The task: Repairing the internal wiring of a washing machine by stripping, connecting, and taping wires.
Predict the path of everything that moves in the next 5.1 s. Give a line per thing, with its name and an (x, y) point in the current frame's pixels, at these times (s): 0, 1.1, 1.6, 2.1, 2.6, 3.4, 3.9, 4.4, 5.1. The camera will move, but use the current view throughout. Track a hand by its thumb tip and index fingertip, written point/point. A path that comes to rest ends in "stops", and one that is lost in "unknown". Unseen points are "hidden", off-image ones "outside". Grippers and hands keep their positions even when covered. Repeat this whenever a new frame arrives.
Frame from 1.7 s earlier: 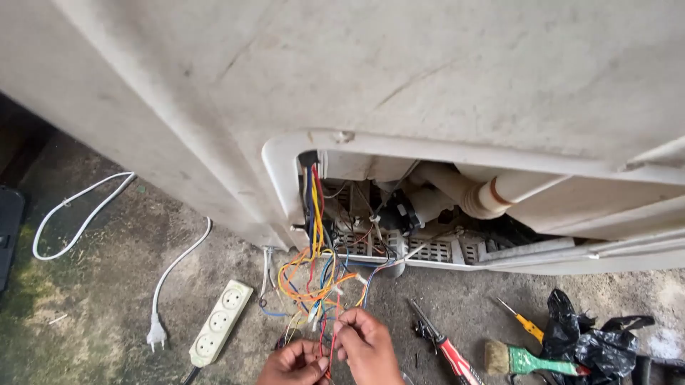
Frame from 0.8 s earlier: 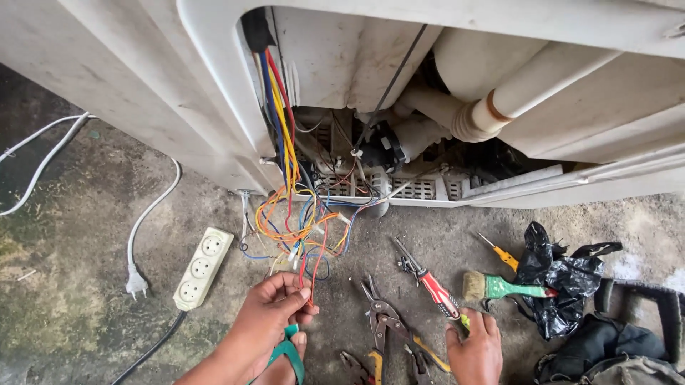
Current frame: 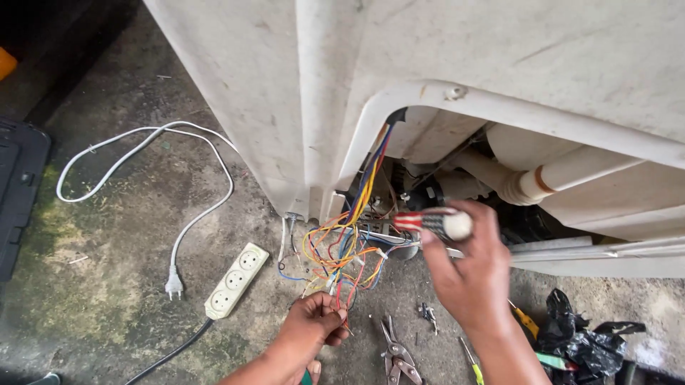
red and white handled screwdriver: (426, 222) (382, 198) hidden hidden hidden hidden hidden hidden hidden
right hand: (426, 233)/(447, 207) (384, 209)/(398, 174) (357, 197)/(367, 196) (359, 199)/(369, 185) (379, 200)/(369, 194) (374, 191)/(377, 178) (375, 203)/(361, 193) (379, 197)/(368, 182) (392, 205)/(362, 190)

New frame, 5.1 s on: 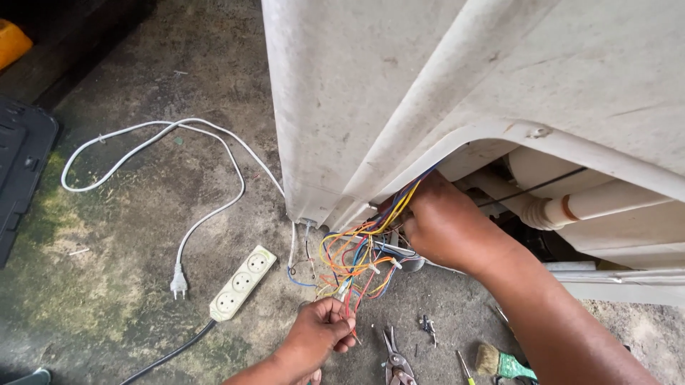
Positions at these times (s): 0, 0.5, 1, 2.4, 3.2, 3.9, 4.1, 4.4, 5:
red and white handled screwdriver: hidden (448, 267) (457, 377) hidden outside stops
left hand: (354, 322)/(349, 322) (351, 324)/(348, 322) (346, 322)/(343, 322) (349, 323)/(337, 323) (344, 321)/(343, 320) (349, 324)/(332, 325) (352, 329)/(339, 329) stops
right hand: (416, 220)/(386, 204) (467, 291)/(461, 269) (443, 374)/(451, 364) (366, 226)/(361, 215) (401, 347)/(400, 339) (356, 226)/(360, 222) (350, 236)/(356, 228) (345, 241)/(347, 231) (342, 238)/(346, 220)

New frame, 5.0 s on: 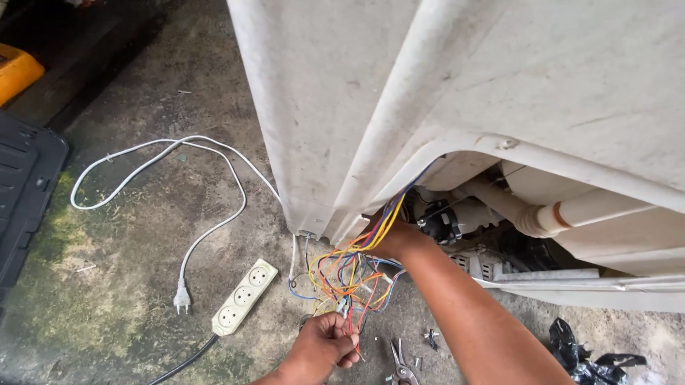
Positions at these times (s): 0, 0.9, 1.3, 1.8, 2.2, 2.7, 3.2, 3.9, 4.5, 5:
black and silver capacitor: hidden hidden hidden (390, 235) (478, 326) (480, 364) (407, 325) outside outside outside
pair of red wires: (354, 321) (350, 320) (350, 322) (347, 328) (355, 340) (364, 365) (358, 375) (358, 351) (354, 370) (333, 376)
left hand: (359, 336)/(339, 340) (354, 334)/(339, 334) (356, 336)/(342, 338) (351, 343)/(348, 342) (348, 362)/(348, 362) outside outside (351, 372)/(355, 370) outside/(350, 380) outside
right hand: (341, 250)/(346, 231) (345, 243)/(351, 237) (366, 238)/(360, 240) (398, 238)/(410, 265) (489, 358)/(485, 337) outside/(474, 375) (419, 367)/(431, 339) outside outside outside

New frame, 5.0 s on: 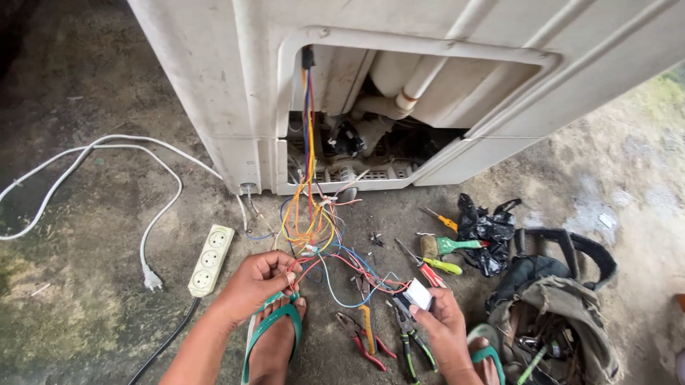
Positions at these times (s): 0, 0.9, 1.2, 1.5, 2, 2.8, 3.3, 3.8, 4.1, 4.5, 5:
black and silver capacitor: (414, 296) (388, 286) (374, 270) (375, 256) (377, 254) (374, 239) (374, 239) (370, 243) (352, 233) stops
yellow-handled tin snips: (367, 284) (367, 284) (367, 284) (367, 284) (367, 284) (367, 284) (367, 284) (367, 284) (367, 284) (382, 293) (391, 276)
pair of red wires: (298, 265) (293, 251) (300, 252) (301, 253) (307, 260) (326, 265) (325, 266) (333, 257) (331, 252) (327, 257) (326, 258)
left hand: (293, 276)/(299, 272) (289, 261)/(295, 259) (295, 264)/(302, 262) (298, 266)/(303, 267) (306, 272)/(310, 273) (329, 282)/(329, 279) (334, 282)/(329, 276) (342, 270)/(337, 265) (342, 260)/(336, 258) (337, 267)/(328, 268) (337, 269)/(329, 269)
right hand: (413, 310)/(425, 295) (398, 290)/(390, 277) (381, 281)/(375, 263) (380, 264)/(377, 245) (382, 268)/(378, 246) (335, 291)/(335, 288) (338, 291)/(334, 296) (373, 252)/(371, 235) (371, 251)/(368, 245) (376, 321)/(393, 291) (354, 295)/(355, 289)

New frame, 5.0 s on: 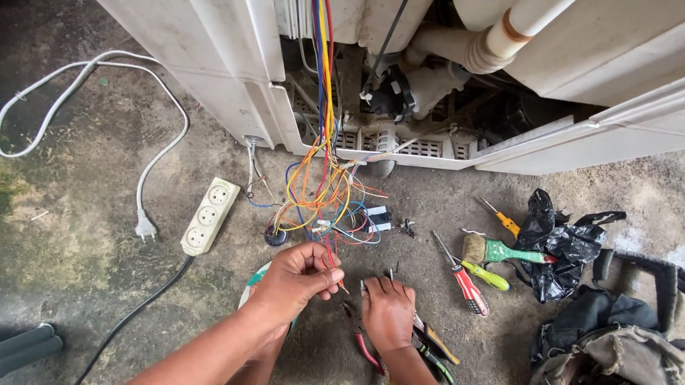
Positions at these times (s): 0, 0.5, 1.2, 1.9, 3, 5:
green and black pliers: (431, 358) (431, 358) (431, 358) (431, 358) (431, 358) (389, 346)
pair of red wires: (331, 257) (331, 258) (327, 256) (322, 250) (309, 247) (330, 256)
small white wire cap: (362, 286) (342, 293) (331, 288) (328, 280) (329, 271) (346, 281)
left hand: (341, 274)/(330, 273) (340, 274)/(332, 251) (339, 270)/(329, 263) (335, 264)/(323, 264) (318, 260)/(309, 261) (344, 272)/(329, 273)
right hand: (364, 294)/(367, 287) (346, 293)/(353, 288) (346, 295)/(350, 288) (339, 283)/(332, 287) (325, 274)/(323, 292) (371, 373)/(369, 363)

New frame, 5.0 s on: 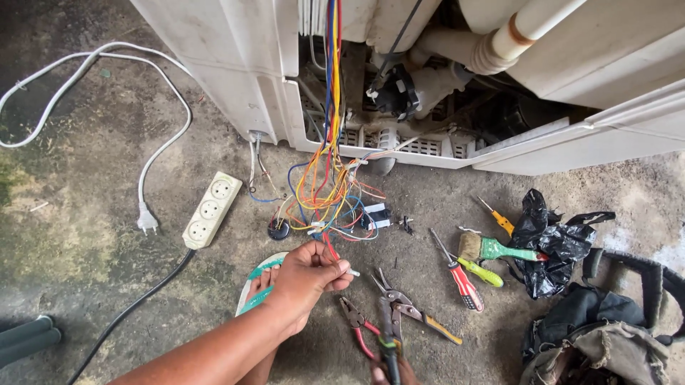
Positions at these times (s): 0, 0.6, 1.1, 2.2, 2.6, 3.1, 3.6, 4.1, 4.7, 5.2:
green and black pliers: (387, 340) (352, 315) (346, 306) (345, 326) (325, 343) stops
pair of red wires: (333, 250) (312, 245) (304, 246) (311, 243) (324, 249) (334, 243) (361, 230) (342, 243) stops
small white wire cap: (353, 273) (335, 265) (322, 265) (323, 265) (339, 271) (346, 266) (376, 236) (359, 250) stops
pair of blue wires: hidden hidden hidden hidden hidden (305, 216) (321, 224) (335, 228) (337, 257) (330, 271)
left hand: (347, 266)/(332, 267) (341, 259)/(326, 260) (339, 259)/(326, 261) (331, 257)/(322, 256) (329, 266)/(329, 258) (333, 265)/(330, 258) (301, 245)/(309, 232) (322, 243)/(331, 227) (323, 253)/(307, 258) (335, 287)/(341, 262)
right hand: (369, 366)/(367, 357) (339, 344)/(339, 326) (330, 334)/(336, 334) (336, 349)/(342, 328) (343, 286)/(345, 268) (341, 278)/(339, 276) (396, 244)/(389, 248) (367, 269)/(365, 254) (331, 271)/(331, 280) (336, 307)/(336, 306)

